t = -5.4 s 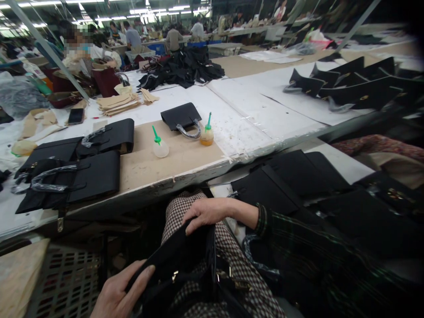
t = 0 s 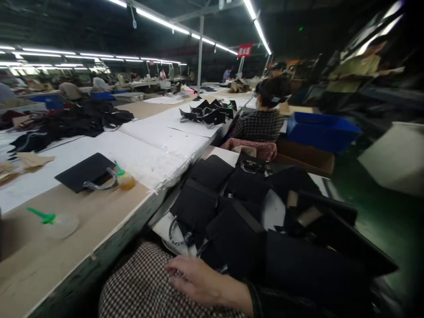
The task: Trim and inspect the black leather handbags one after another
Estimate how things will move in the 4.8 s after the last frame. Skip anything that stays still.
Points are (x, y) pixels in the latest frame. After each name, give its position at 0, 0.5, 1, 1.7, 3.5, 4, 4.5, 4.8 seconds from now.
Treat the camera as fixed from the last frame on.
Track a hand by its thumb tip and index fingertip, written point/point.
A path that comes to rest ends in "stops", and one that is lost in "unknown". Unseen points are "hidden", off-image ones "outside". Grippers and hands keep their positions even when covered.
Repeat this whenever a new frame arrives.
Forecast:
black leather handbag: (194, 208) (195, 204) (174, 208) outside hidden hidden outside outside
right hand: (174, 284)/(165, 273) (209, 207)/(212, 203) (190, 191)/(193, 188) (88, 288)/(88, 258) unknown

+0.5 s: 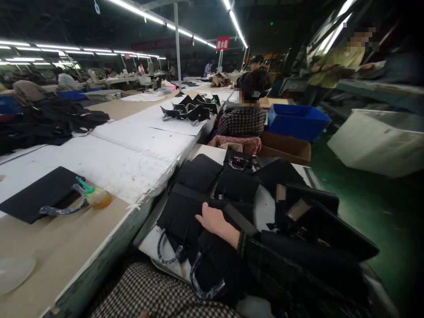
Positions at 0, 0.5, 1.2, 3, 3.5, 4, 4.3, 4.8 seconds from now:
black leather handbag: (184, 216) (154, 236) hidden hidden hidden hidden hidden hidden
right hand: (199, 216)/(203, 211) (174, 208)/(178, 203) unknown

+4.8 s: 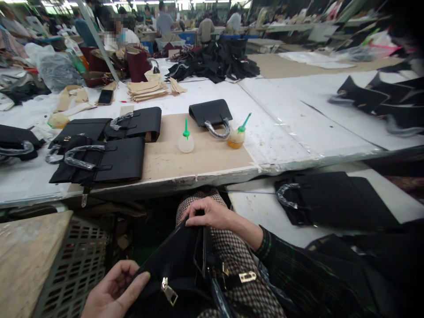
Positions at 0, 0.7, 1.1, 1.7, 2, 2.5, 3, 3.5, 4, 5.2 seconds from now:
black leather handbag: (178, 269) (176, 272) (176, 275) (180, 281) (186, 274) (194, 286) (225, 290) (237, 278) (235, 276) (235, 280)
right hand: (187, 224)/(195, 225) (186, 222)/(194, 225) (187, 226)/(195, 228) (189, 230)/(197, 226) (196, 222)/(196, 210) (223, 290)/(231, 231) (272, 285)/(249, 247) (263, 271)/(253, 257) (260, 262)/(254, 259) (257, 261)/(268, 274)

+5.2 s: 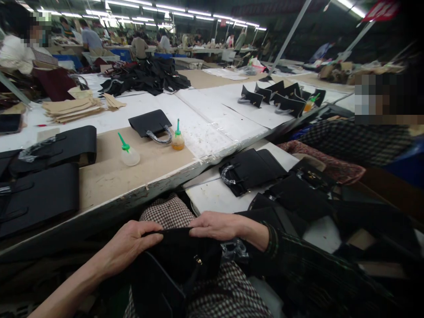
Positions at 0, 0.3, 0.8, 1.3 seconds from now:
black leather handbag: (178, 261) (181, 262) (180, 261) (189, 260)
left hand: (165, 235)/(165, 243) (168, 234)/(169, 241) (155, 238)/(155, 231) (165, 228)/(165, 233)
right hand: (192, 236)/(203, 242) (205, 241)/(192, 246) (177, 228)/(165, 227) (169, 229)/(164, 225)

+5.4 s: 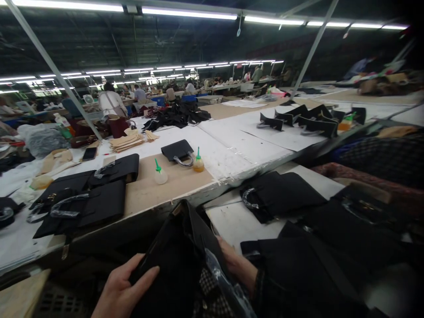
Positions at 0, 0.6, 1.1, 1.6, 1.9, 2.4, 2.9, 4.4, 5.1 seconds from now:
black leather handbag: (179, 265) (175, 274) (163, 278) (166, 274) (166, 276) (166, 279) (166, 280) (162, 288) (165, 262)
left hand: (158, 265)/(158, 268) (162, 275)/(158, 281) (140, 277)/(137, 267) (143, 270)/(141, 279) (144, 269)/(141, 272) (145, 272)/(145, 267) (148, 269)/(145, 284) (141, 269)/(142, 287) (151, 262)/(145, 272)
right hand: (208, 250)/(207, 254) (177, 241)/(177, 236) (170, 235)/(175, 236) (172, 234)/(177, 234) (172, 234)/(176, 234) (173, 235)/(178, 235) (172, 234)/(177, 235) (169, 240)/(164, 242) (166, 239)/(165, 243)

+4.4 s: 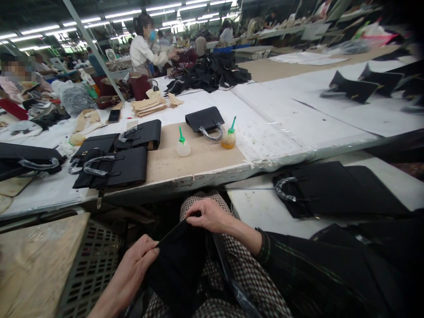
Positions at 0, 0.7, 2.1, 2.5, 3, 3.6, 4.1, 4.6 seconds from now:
black leather handbag: (182, 265) (186, 240) (188, 251) (210, 250) (222, 254) (221, 248) stops
left hand: (163, 242)/(163, 258) (171, 236)/(166, 242) (192, 218)/(187, 219) (192, 221)/(184, 219) (193, 241)/(211, 219) (213, 229)/(219, 220) (212, 229)/(213, 224) (215, 228)/(222, 221)
right hand: (191, 219)/(186, 220) (188, 218)/(186, 222) (219, 279)/(220, 213) (261, 250)/(250, 213) (258, 257)/(243, 240) (243, 236)/(238, 226) (237, 232)/(233, 226) (240, 232)/(234, 232)

